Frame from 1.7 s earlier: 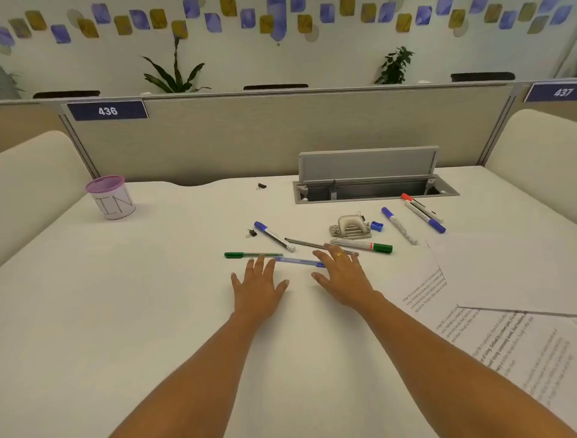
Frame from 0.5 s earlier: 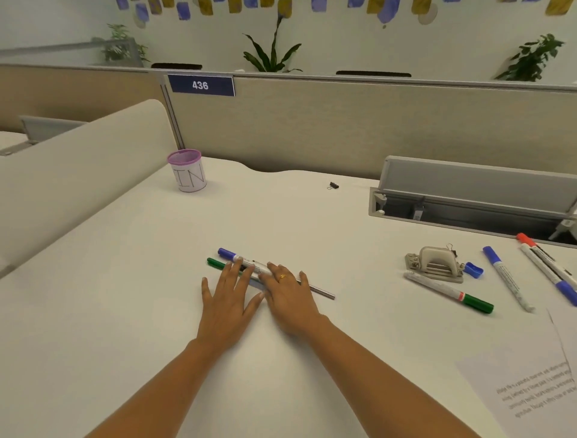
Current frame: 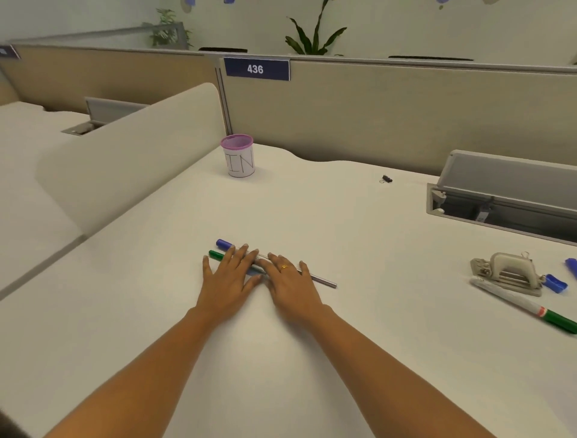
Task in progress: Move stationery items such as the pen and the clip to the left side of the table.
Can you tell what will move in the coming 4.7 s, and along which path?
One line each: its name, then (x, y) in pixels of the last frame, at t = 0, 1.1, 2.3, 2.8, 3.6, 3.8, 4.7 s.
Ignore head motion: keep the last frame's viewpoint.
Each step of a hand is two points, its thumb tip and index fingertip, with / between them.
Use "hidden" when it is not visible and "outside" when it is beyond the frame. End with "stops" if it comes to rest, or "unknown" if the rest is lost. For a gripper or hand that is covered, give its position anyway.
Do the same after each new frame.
green ballpoint pen: (225, 259) (162, 249) (158, 245) stops
blue ballpoint pen: (260, 272) (194, 246) stops
grey pencil: (304, 275) (228, 243) (211, 234) stops
white marker with blue cap: (242, 254) (155, 236) (160, 229) stops
white marker with green cap: (525, 304) (525, 304) (525, 304) (525, 304) (515, 308) (493, 306) (267, 263)
small blue pencil sharpener: (554, 284) (554, 284) (554, 284) (554, 284) (554, 291) (563, 311) (284, 275)
black binder clip: hidden hidden hidden hidden (552, 283) (561, 303) (293, 266)
left hand: (262, 273)/(256, 247) (176, 247)/(168, 234) (357, 324)/(355, 289) (487, 319)/(493, 292) (485, 336)/(513, 322) (465, 334)/(493, 322) (243, 289)/(248, 271)
right hand: (269, 275)/(258, 255) (184, 241)/(184, 221) (390, 300)/(400, 284) (558, 292)/(561, 273) (560, 293)/(540, 275) (567, 312)/(553, 291) (287, 276)/(282, 253)

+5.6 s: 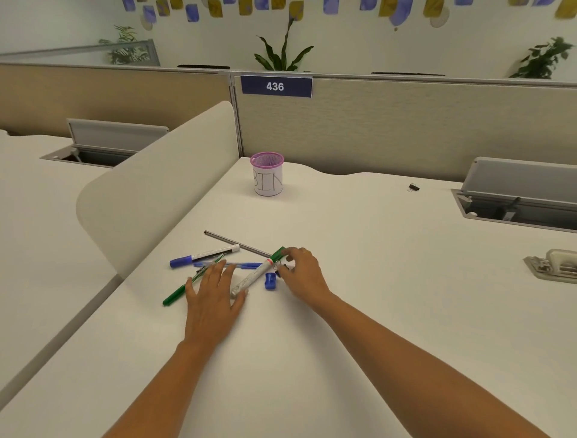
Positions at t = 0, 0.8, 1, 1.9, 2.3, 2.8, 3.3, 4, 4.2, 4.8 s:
white marker with blue cap: outside outside outside outside outside outside outside (506, 243) (399, 252) (215, 276)
white marker with red cap: outside outside outside outside outside outside outside (498, 213) (408, 229) (297, 239)
white marker with blue cap: outside outside outside outside outside outside outside (510, 247) (419, 257) (309, 259)
left hand: (243, 289)/(232, 275) (250, 304)/(248, 286) (301, 310)/(299, 301) outside outside outside outside (520, 249)/(496, 243) (409, 265)/(393, 257) (221, 293)/(210, 284)
right hand: (280, 263)/(281, 253) (299, 284)/(295, 270) (324, 294)/(320, 281) outside outside outside outside (520, 234)/(512, 240) (424, 250)/(422, 255) (303, 253)/(308, 262)

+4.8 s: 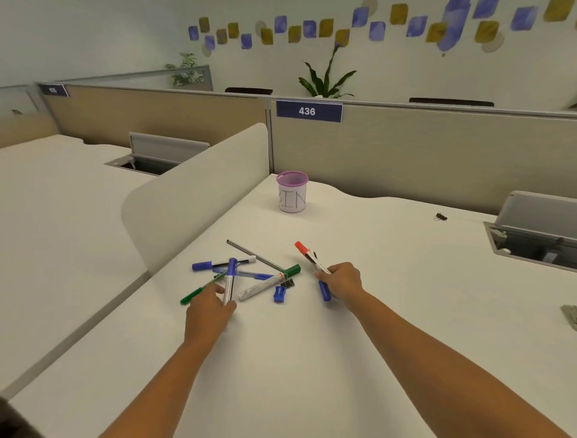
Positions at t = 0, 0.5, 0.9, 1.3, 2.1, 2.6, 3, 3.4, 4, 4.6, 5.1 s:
white marker with red cap: (312, 257) (295, 256) (277, 254) stops
white marker with blue cap: (321, 278) (305, 276) (311, 286) (309, 272) (306, 273) stops
black binder clip: (441, 217) (441, 217) (441, 217) (441, 217) (441, 217) (441, 217) (442, 213) (402, 228) (319, 249) (301, 253) (301, 253)
left hand: (232, 300)/(224, 290) (226, 291)/(223, 283) (227, 292)/(226, 285) (228, 288)/(225, 281) (344, 295)/(347, 285) (371, 268)/(362, 252) (375, 267)/(362, 250) (374, 265)/(361, 253) (297, 268)/(294, 253) (283, 277)/(277, 261) (327, 307)/(321, 289)
right hand: (314, 271)/(319, 281) (298, 257)/(300, 264) (285, 255)/(286, 252) (305, 241)/(302, 243) (359, 255)/(352, 256) (421, 237)/(425, 230) (424, 223)/(436, 211) (405, 234)/(400, 225) (318, 253)/(317, 243) (312, 260)/(311, 248) (347, 300)/(346, 282)

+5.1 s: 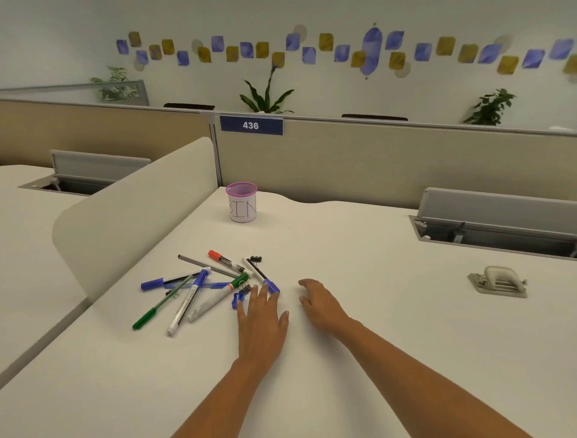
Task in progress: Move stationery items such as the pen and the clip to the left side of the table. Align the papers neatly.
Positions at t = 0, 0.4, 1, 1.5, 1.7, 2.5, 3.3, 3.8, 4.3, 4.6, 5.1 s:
left hand: (284, 304)/(278, 290) (327, 329)/(317, 306) (444, 368)/(417, 335) outside/(543, 378) outside/(568, 383) outside outside outside outside/(571, 326) (549, 345)/(537, 327) (536, 352)/(516, 336)
right hand: (302, 296)/(300, 280) (342, 333)/(337, 306) (475, 378)/(471, 351) outside outside outside outside outside outside outside outside

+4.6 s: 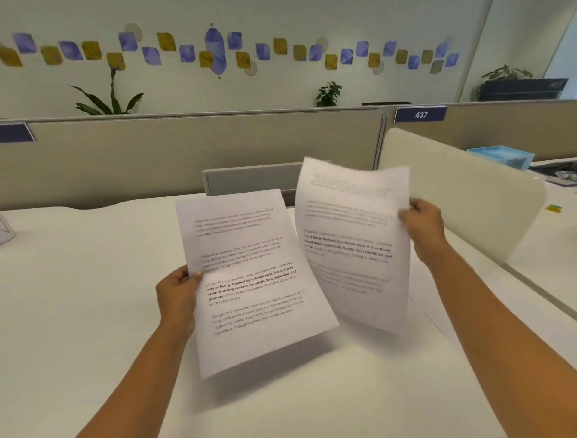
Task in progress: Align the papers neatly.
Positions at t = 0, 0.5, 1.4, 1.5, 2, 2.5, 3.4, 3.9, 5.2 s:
printed sheet of paper: (251, 275) (248, 291) (207, 279) (202, 275) hidden hidden hidden hidden hidden
printed sheet of paper: (353, 242) (361, 265) (293, 242) (283, 257) (274, 291) (274, 313) (263, 308) (259, 307) hidden
printed sheet of paper: (487, 325) (487, 325) (487, 325) (487, 325) (487, 325) (487, 325) (391, 282) (299, 228) (255, 271)
left hand: (204, 274)/(203, 263) (198, 283)/(195, 276) (203, 262)/(203, 256) (208, 264)/(210, 258) (228, 277)/(233, 270) (229, 304)/(225, 292) (216, 300)/(211, 290) (207, 300)/(212, 287) (218, 282)/(214, 260)
right hand: (400, 214)/(395, 205) (412, 242)/(406, 227) (338, 214)/(338, 211) (327, 229)/(329, 228) (316, 248)/(321, 249) (378, 287)/(400, 282) (346, 253)/(347, 251) (323, 187)/(313, 184) (301, 254)/(305, 259)

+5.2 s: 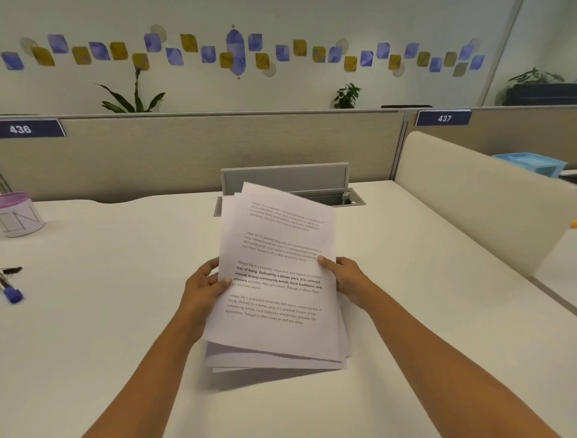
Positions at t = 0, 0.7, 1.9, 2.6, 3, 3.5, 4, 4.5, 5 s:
printed sheet of paper: (278, 271) (272, 212) (270, 231) (244, 192) (260, 217) (261, 263) (265, 269) (264, 271) (251, 251)
left hand: (234, 280)/(231, 258) (243, 227)/(247, 215) (252, 248)/(247, 233) (239, 226)/(236, 211) (202, 230)/(194, 216) (213, 258)/(210, 246) (213, 254)/(211, 243) (207, 247)/(211, 245) (218, 243)/(212, 237)
right hand: (317, 256)/(321, 261) (310, 216)/(307, 205) (306, 233)/(307, 225) (312, 259)/(318, 253) (344, 230)/(338, 223) (333, 235)/(329, 231) (332, 243)/(332, 237) (336, 245)/(352, 239) (294, 259)/(293, 273)

